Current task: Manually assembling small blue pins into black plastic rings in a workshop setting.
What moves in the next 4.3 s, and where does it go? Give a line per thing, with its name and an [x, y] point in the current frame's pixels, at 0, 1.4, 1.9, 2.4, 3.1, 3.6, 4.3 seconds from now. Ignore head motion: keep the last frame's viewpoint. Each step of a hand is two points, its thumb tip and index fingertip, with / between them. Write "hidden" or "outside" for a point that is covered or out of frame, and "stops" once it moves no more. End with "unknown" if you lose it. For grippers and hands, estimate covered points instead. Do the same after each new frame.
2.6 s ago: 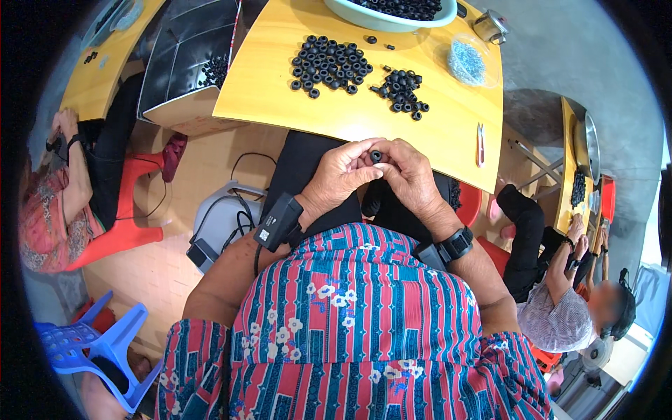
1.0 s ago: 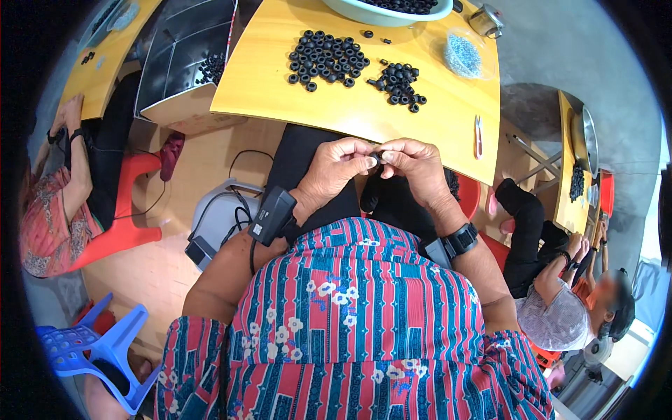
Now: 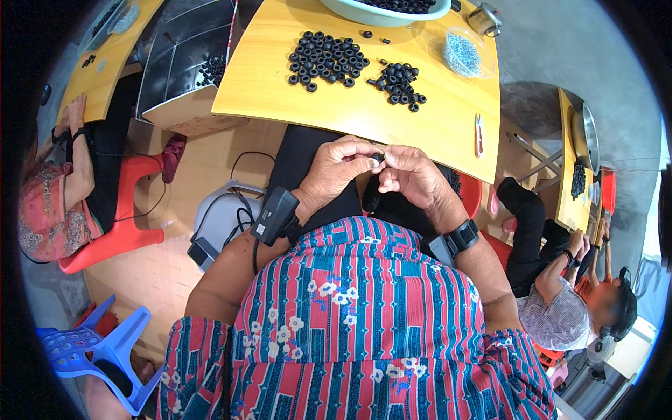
black plastic ring assembly: [378, 159] [374, 156] [370, 154] [479, 139] hidden hidden hidden
black plastic ring: [415, 107] [415, 107] [415, 107] [415, 107] [415, 107] [416, 108] [397, 135]
left hand: [374, 163]/[380, 156] [377, 166]/[382, 145] [376, 161]/[380, 145] [367, 154]/[373, 135] [365, 167]/[373, 149] [375, 169]/[383, 151] [371, 151]/[377, 145]
right hand: [388, 152]/[376, 159] [379, 162]/[372, 150] [376, 157]/[368, 151] [478, 146]/[474, 138] [495, 164]/[500, 157] [407, 118]/[417, 112] [393, 146]/[395, 137]

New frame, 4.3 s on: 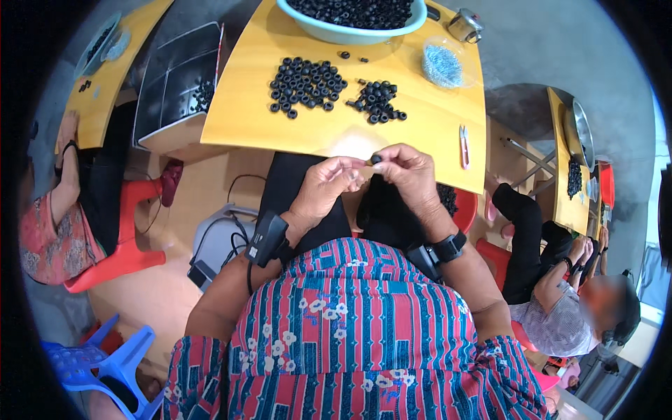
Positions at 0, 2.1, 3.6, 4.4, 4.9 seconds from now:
black plastic ring: [376, 160] [370, 182] [367, 190] [360, 184] [362, 182]
left hand: [355, 174]/[361, 167] [361, 202]/[363, 191] [350, 201]/[354, 191] [344, 198]/[345, 188] [348, 197]/[348, 187]
right hand: [376, 167]/[378, 158] [400, 85]/[396, 82] [471, 157]/[469, 149] [419, 142]/[420, 128] [433, 109]/[432, 93]

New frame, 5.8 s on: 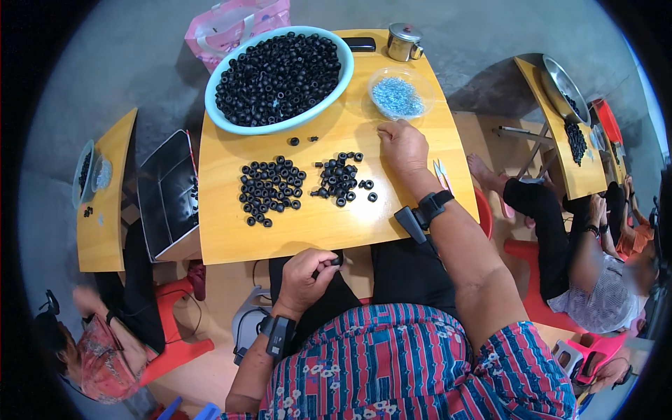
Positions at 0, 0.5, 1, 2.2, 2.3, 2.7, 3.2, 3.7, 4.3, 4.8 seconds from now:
right hand: [385, 131]/[384, 131] [385, 133]/[383, 134] [394, 142]/[392, 141] [354, 265]/[347, 259] [350, 266]/[344, 258] [351, 257]/[340, 255] [370, 223]/[365, 216] [381, 181]/[375, 174] [376, 177]/[368, 171] [373, 185]/[373, 179]

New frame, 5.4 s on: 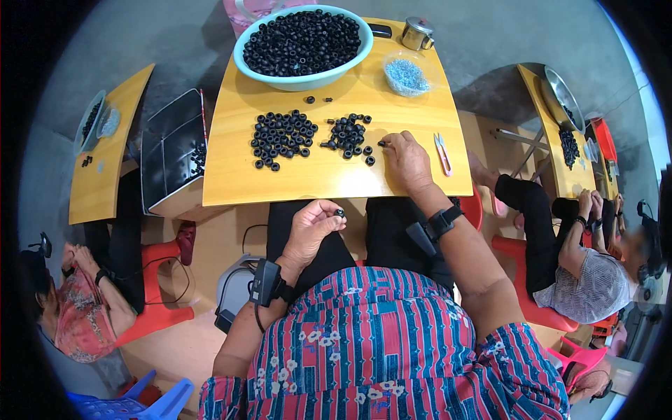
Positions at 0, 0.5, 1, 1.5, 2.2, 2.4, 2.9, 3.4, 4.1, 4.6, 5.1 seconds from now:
black plastic ring: [339, 213] [340, 215] [337, 215] [323, 211] [332, 218] [324, 221] [348, 228] stops
small blue pin: [340, 212] [341, 214] [336, 214] [323, 210] [336, 218] [339, 221] [349, 228] [350, 225] hidden hidden hidden
small black plastic plug: [382, 144] [384, 148] [349, 215] hidden hidden hidden [362, 232] [352, 229] [351, 231] hidden hidden
left hand: [337, 219]/[339, 211] [338, 221]/[341, 214] [334, 220]/[336, 212] [324, 216]/[326, 209] [329, 219]/[335, 210] [325, 221]/[330, 211] [350, 234]/[348, 227] stops
right hand: [389, 149]/[388, 144] [389, 152]/[388, 147] [349, 221]/[353, 210] [335, 215]/[337, 208] [336, 213]/[338, 210] [333, 215]/[333, 210] [364, 221]/[358, 222] [360, 218]/[354, 219] [361, 218]/[356, 219] stops

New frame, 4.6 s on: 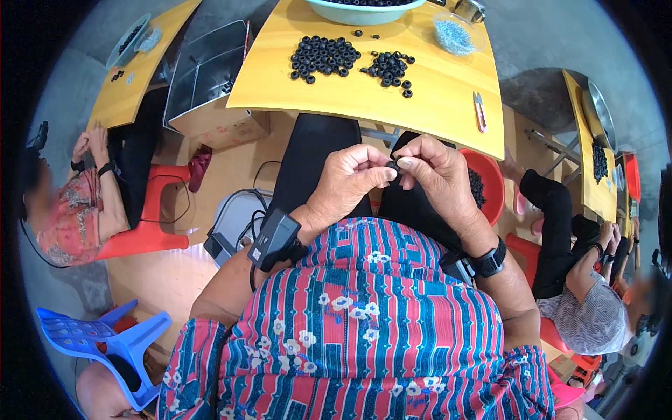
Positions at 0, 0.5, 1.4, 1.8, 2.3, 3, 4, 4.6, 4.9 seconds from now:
left hand: [390, 174]/[390, 170] [389, 173]/[391, 169] [388, 177]/[388, 170] [389, 179]/[390, 171] [387, 183]/[388, 172] [394, 188]/[395, 154] [385, 176]/[392, 160] [386, 181]/[390, 170] [386, 181]/[391, 169]
right hand: [404, 161]/[402, 160] [404, 164]/[398, 159] [402, 161]/[395, 165] [402, 163]/[395, 163] [402, 163]/[393, 179] [394, 181]/[389, 170] [403, 163]/[385, 171] [400, 163]/[395, 185] [400, 165]/[394, 183]

